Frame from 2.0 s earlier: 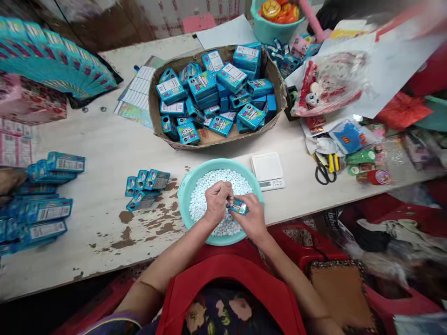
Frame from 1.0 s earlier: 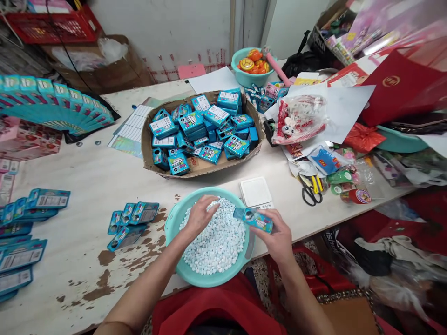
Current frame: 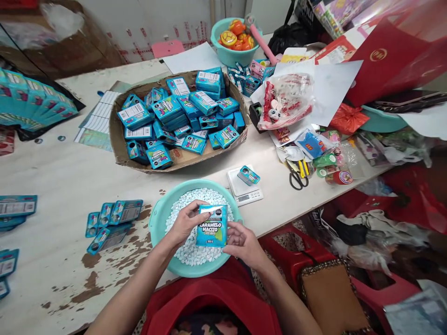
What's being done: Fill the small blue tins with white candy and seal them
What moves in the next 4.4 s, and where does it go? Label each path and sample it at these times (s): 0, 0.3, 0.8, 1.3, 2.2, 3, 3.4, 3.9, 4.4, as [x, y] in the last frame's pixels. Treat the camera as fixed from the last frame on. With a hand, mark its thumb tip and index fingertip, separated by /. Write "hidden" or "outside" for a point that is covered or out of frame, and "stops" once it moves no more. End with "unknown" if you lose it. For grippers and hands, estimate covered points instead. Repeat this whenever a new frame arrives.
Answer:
small blue candy tin: [212, 226] [231, 235] [241, 227] [264, 221] [230, 226] [213, 229] [214, 230] [214, 228] [214, 236]
left hand: [209, 214]/[209, 207] [213, 217]/[215, 206] [221, 213]/[215, 207] [208, 206]/[208, 207] [193, 203]/[198, 208] [197, 204]/[197, 205] [199, 204]/[200, 213] [197, 204]/[202, 208] [204, 196]/[207, 196]
right hand: [226, 248]/[228, 218] [234, 236]/[235, 223] [244, 227]/[248, 215] [267, 209]/[271, 205] [225, 232]/[232, 218] [209, 232]/[211, 221] [210, 233]/[212, 221] [209, 230]/[212, 219] [210, 241]/[215, 226]

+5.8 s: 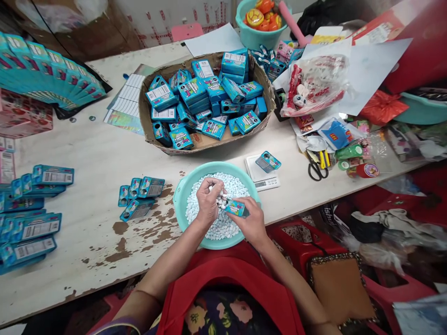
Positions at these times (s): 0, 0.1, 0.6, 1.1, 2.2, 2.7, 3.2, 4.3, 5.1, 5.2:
small blue candy tin: [268, 162] [268, 162] [268, 162] [268, 162] [268, 162] [271, 162] [270, 162] [268, 162] [147, 215] [146, 216]
small blue candy tin: [235, 207] [233, 209] [234, 206] [233, 205] [263, 215] [292, 212] [294, 210] [289, 202] [264, 163] [264, 163]
left hand: [224, 184]/[221, 187] [224, 184]/[222, 187] [225, 180]/[224, 188] [219, 179]/[225, 192] [228, 183]/[229, 183] [271, 158]/[266, 157] [269, 162]/[266, 154] [260, 161]/[262, 160] [148, 225]/[148, 225] [146, 226]/[146, 226]
right hand: [229, 212]/[231, 201] [229, 211]/[232, 201] [230, 211]/[233, 199] [230, 209]/[232, 197] [260, 222]/[266, 209] [289, 215]/[294, 208] [291, 213]/[295, 206] [288, 204]/[293, 197] [191, 178]/[187, 158] [168, 191]/[153, 166]

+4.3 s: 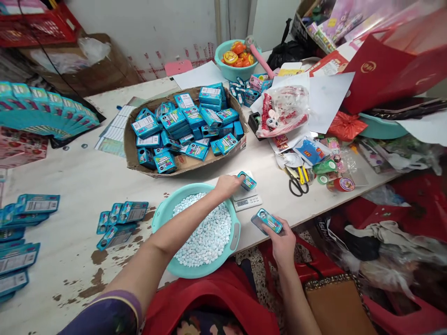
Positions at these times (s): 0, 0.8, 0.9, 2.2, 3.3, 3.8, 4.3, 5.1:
small blue candy tin: [246, 181] [130, 242] [130, 242] [59, 236] [73, 233] stops
small blue candy tin: [267, 222] [243, 182] stops
small blue candy tin: [172, 120] [172, 120] [172, 120] [158, 115] [283, 242] [292, 245] [289, 239] [286, 238]
left hand: [238, 181]/[241, 180] [127, 253]/[128, 253] [125, 254]/[127, 254] [69, 243]/[68, 245] [203, 206]/[199, 215] [234, 152]/[235, 165] [234, 153]/[237, 161] [232, 156]/[235, 162]
right hand: [265, 224]/[272, 216] [167, 203]/[162, 184] [147, 216]/[134, 192] [123, 124]/[121, 111] [272, 244]/[282, 230] [284, 244]/[293, 234] [283, 236]/[293, 226] [279, 235]/[289, 226]

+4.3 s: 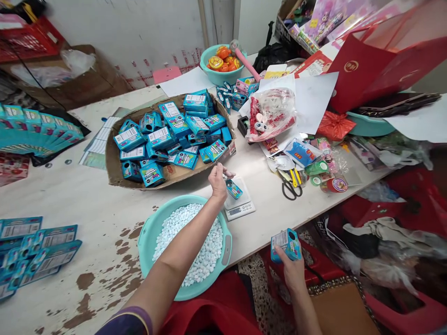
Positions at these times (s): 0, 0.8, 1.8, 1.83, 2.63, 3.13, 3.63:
small blue candy tin: [286, 246] [282, 245] [284, 247] [284, 247] [282, 245] [278, 240] [277, 240]
left hand: [220, 162]/[225, 170] [219, 166]/[223, 171] [242, 194]/[243, 196] [241, 194]/[243, 196] [200, 221]/[199, 223] [212, 206]/[213, 206] [229, 192]/[237, 189]
right hand: [277, 246]/[288, 233] [274, 245]/[284, 233] [276, 246]/[286, 234] [276, 246]/[286, 235] [274, 243]/[284, 232] [269, 240]/[278, 228] [270, 242]/[276, 228]

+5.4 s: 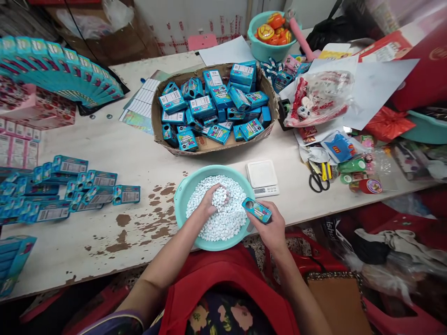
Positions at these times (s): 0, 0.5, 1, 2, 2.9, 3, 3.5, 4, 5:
small blue candy tin: [257, 210] [234, 213] [235, 211] [229, 211] [231, 207] [231, 208] [239, 210] [229, 214] [231, 206]
left hand: [220, 183]/[223, 187] [220, 185]/[220, 186] [223, 181]/[223, 186] [217, 182]/[218, 187] [220, 183]/[222, 187] [211, 177]/[214, 182] [231, 202]/[229, 201] [212, 187]/[215, 190] [215, 180]/[216, 189]
right hand: [251, 213]/[256, 203] [230, 215]/[231, 205] [227, 213]/[229, 203] [223, 212]/[226, 201] [223, 211]/[227, 200] [225, 214]/[230, 200] [234, 216]/[239, 203] [224, 215]/[227, 203] [223, 211]/[226, 198]

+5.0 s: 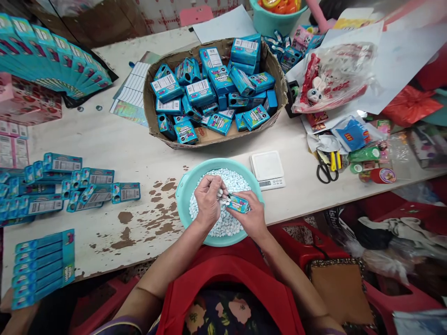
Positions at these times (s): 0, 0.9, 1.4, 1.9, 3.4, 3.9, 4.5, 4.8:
small blue candy tin: [237, 203] [248, 195] [278, 165] [274, 161] stops
small blue candy tin: [186, 131] [186, 131] [182, 122] hidden [232, 206] stops
left hand: [220, 177]/[221, 186] [213, 172]/[216, 181] [198, 132]/[185, 122] unknown
right hand: [228, 208]/[231, 195] [241, 201]/[248, 188] [272, 168]/[282, 160] [271, 181]/[295, 164] [228, 208]/[231, 198] [228, 207]/[231, 197] [224, 210]/[228, 197] [225, 209]/[229, 197]

